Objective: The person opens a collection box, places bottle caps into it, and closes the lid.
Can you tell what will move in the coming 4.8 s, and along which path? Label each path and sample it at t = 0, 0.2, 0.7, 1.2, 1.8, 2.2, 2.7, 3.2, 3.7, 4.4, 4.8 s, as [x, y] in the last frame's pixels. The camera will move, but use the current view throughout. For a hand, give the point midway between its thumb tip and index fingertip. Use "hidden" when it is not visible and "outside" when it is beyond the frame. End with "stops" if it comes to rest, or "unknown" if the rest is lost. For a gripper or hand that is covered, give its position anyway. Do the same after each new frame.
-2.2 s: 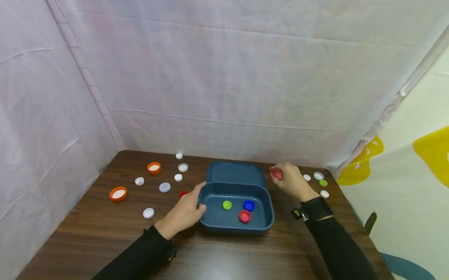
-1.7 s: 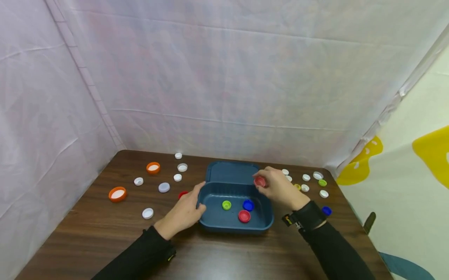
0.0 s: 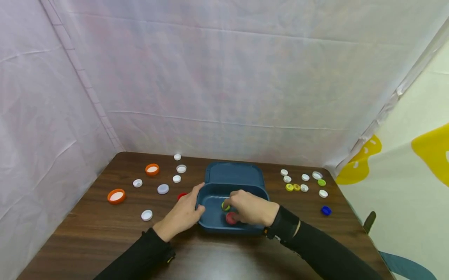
white bottle cap: [284, 172] [284, 172] [284, 172] [283, 172] [283, 173] [282, 173] [282, 172] [276, 167] [256, 171] [221, 204] [220, 216]
right hand: [225, 213] [226, 208] [238, 190] [260, 170] [279, 167] [278, 169] [278, 171] [270, 166] [249, 172] [216, 207] [214, 216]

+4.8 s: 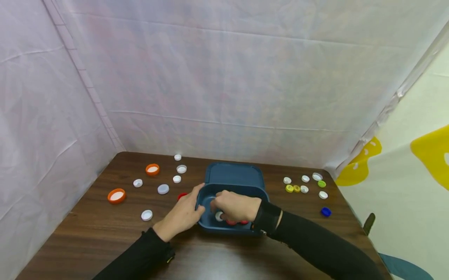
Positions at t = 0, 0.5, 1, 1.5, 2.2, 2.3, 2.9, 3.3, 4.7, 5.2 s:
white bottle cap: [287, 180] [287, 180] [287, 180] hidden hidden hidden hidden [281, 171] [238, 189] [234, 206]
right hand: [214, 217] [215, 211] [227, 193] [249, 173] [278, 175] [279, 176] [278, 176] [276, 172] [231, 192] [230, 203]

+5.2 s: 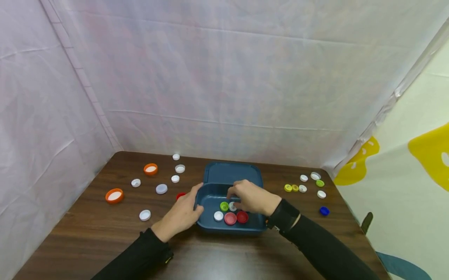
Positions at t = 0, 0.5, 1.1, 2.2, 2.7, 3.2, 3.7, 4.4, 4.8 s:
bright yellow bottle cap: [288, 187] [288, 187] hidden [286, 188] [286, 188] [282, 182] [264, 183] [250, 209] [255, 221]
right hand: [229, 202] [232, 195] [256, 177] [283, 187] [285, 188] [278, 183] [261, 185] [244, 210] [244, 212]

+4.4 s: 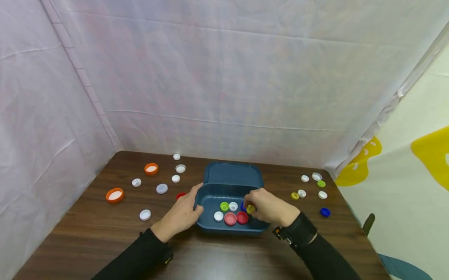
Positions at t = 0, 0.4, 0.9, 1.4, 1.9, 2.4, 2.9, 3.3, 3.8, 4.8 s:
bright yellow bottle cap: [250, 209] [255, 222] stops
dark yellow bottle cap: [295, 195] [295, 195] [295, 195] hidden hidden hidden hidden [285, 191] [282, 189] [236, 184]
right hand: [244, 211] [244, 212] [247, 203] [255, 191] [273, 185] [282, 190] [284, 191] [282, 189] [277, 187] [230, 186]

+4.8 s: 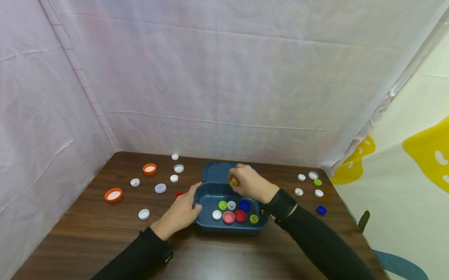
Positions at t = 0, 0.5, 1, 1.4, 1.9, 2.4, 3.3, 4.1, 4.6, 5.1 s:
dark yellow bottle cap: [234, 183] [212, 193] [210, 203] stops
white bottle cap: [299, 191] [299, 191] [299, 191] [299, 191] [299, 191] [299, 191] [299, 191] [294, 190] [292, 189] [281, 184]
right hand: [228, 185] [209, 195] [205, 201] [207, 198] [216, 190] [234, 180] [280, 179] [292, 188] [288, 187] [275, 182]

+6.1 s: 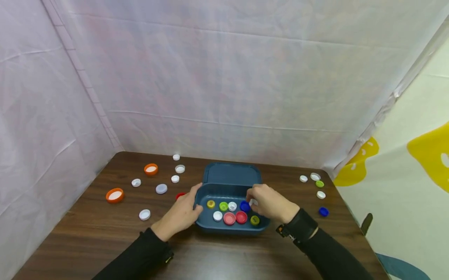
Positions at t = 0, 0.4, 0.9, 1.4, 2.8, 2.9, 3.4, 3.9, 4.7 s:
wide translucent white cap: [315, 177] [315, 177] [315, 177] [315, 177] hidden hidden hidden [310, 178] [299, 176]
right hand: [246, 203] [246, 209] [245, 206] [250, 192] [303, 176] [303, 177] [306, 179] [305, 179] [294, 173]

